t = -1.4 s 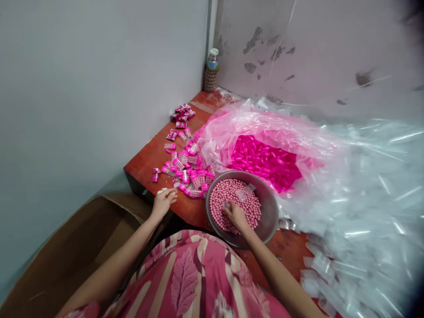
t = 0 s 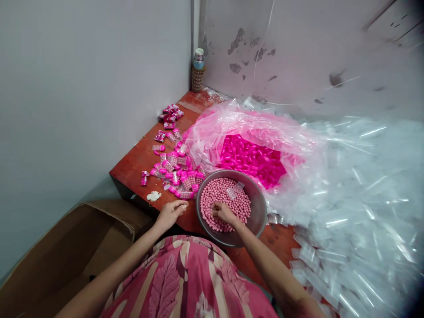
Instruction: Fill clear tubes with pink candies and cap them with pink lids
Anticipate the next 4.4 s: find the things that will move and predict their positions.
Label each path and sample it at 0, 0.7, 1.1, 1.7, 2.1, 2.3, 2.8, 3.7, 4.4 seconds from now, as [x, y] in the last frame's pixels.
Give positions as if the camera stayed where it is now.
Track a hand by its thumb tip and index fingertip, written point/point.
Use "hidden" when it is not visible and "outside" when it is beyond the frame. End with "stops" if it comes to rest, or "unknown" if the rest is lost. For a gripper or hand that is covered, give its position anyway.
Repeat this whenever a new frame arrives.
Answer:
clear plastic tube: [215, 210] [227, 201] [232, 203] [227, 193] [225, 189] [221, 185] [235, 189] [232, 190] [230, 197]
pink lid: hidden hidden hidden hidden hidden hidden [242, 187] [238, 189] [237, 198]
left hand: [186, 206]/[189, 203] [227, 199]/[229, 196] [232, 206]/[233, 200] [226, 196]/[226, 192] [225, 191]/[226, 188] [222, 188]/[224, 185] [235, 194]/[240, 190] [233, 192]/[238, 186] [233, 198]/[239, 196]
right hand: [210, 209]/[211, 210] [234, 203]/[232, 200] [246, 206]/[243, 201] unknown

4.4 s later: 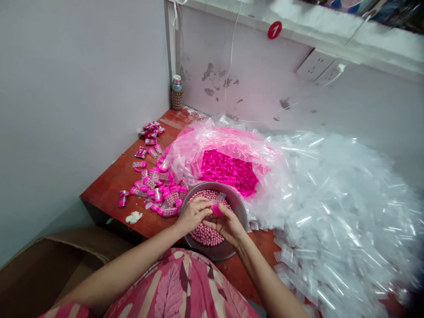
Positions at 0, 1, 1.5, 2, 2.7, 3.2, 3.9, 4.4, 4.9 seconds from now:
clear plastic tube: hidden [203, 204] [202, 210] [213, 213] [213, 209] [214, 210] [214, 199] [214, 194] [214, 206]
pink lid: hidden hidden hidden hidden hidden hidden hidden [243, 181] [220, 206]
left hand: [212, 210]/[218, 207] [180, 205]/[183, 199] [197, 213]/[199, 202] [214, 217]/[216, 214] [213, 212]/[214, 210] [214, 207]/[215, 206] [214, 198]/[215, 195] [209, 185]/[216, 191] [216, 208]/[221, 204]
right hand: [218, 204]/[210, 207] [204, 206]/[201, 206] [200, 215]/[198, 207] [217, 220]/[214, 209] [214, 215]/[216, 209] [217, 215]/[218, 209] [238, 188]/[236, 187] [240, 179]/[240, 176] [221, 209]/[218, 206]

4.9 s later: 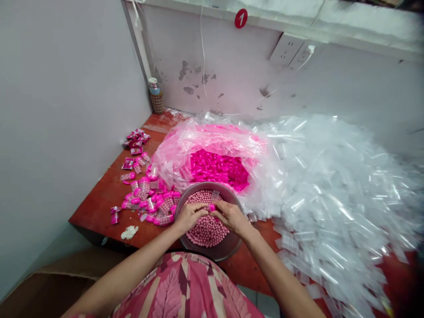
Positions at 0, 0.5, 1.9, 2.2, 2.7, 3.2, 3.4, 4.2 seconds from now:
clear plastic tube: [206, 208] [203, 216] [144, 176] hidden hidden hidden hidden hidden
clear plastic tube: [216, 195] [216, 195] [212, 198] [216, 201] [197, 214] [207, 211] [210, 214] [203, 215]
pink lid: [212, 208] [209, 215] [152, 170] hidden hidden hidden hidden hidden
left hand: [208, 211]/[212, 206] [205, 217]/[209, 213] [149, 180]/[149, 173] [146, 201]/[148, 196] [168, 221]/[171, 214] [204, 216]/[207, 213] [208, 217]/[211, 214] [200, 214]/[203, 210]
right hand: [212, 211]/[211, 208] [210, 221]/[207, 215] [212, 205]/[204, 202] [217, 202]/[212, 204] [192, 220]/[191, 214] [206, 222]/[205, 208] [213, 222]/[211, 211] [225, 188]/[223, 187]

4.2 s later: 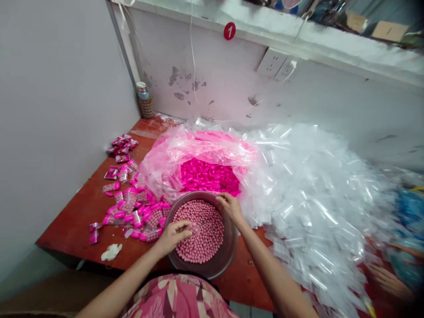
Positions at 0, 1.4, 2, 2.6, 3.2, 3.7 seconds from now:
clear plastic tube: [195, 229] [191, 221] [196, 232] [196, 246] [181, 269] [168, 292]
pink lid: hidden [208, 222] [203, 232] [203, 247] [189, 273] [175, 299]
left hand: [191, 230]/[195, 225] [190, 225]/[194, 217] [197, 233]/[203, 228] [200, 248]/[206, 246] unknown
right hand: [217, 199]/[215, 198] [210, 228]/[203, 214] [206, 239]/[200, 227] [207, 251]/[203, 237] unknown

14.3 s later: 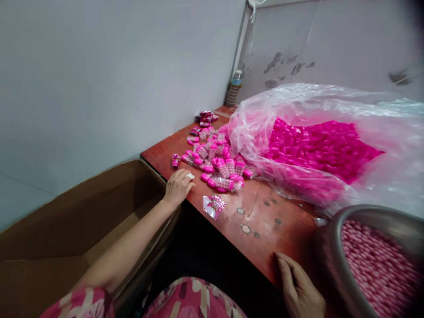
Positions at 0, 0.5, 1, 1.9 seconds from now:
pink printed foil label: [215, 206] [219, 203] [213, 211] [207, 231]
left hand: [196, 184]/[195, 180] [214, 206]/[217, 199] [215, 213]/[220, 218] [209, 230]/[207, 237]
right hand: [281, 264]/[277, 255] [258, 239]/[254, 233] [218, 212]/[219, 202] [251, 222]/[248, 216]

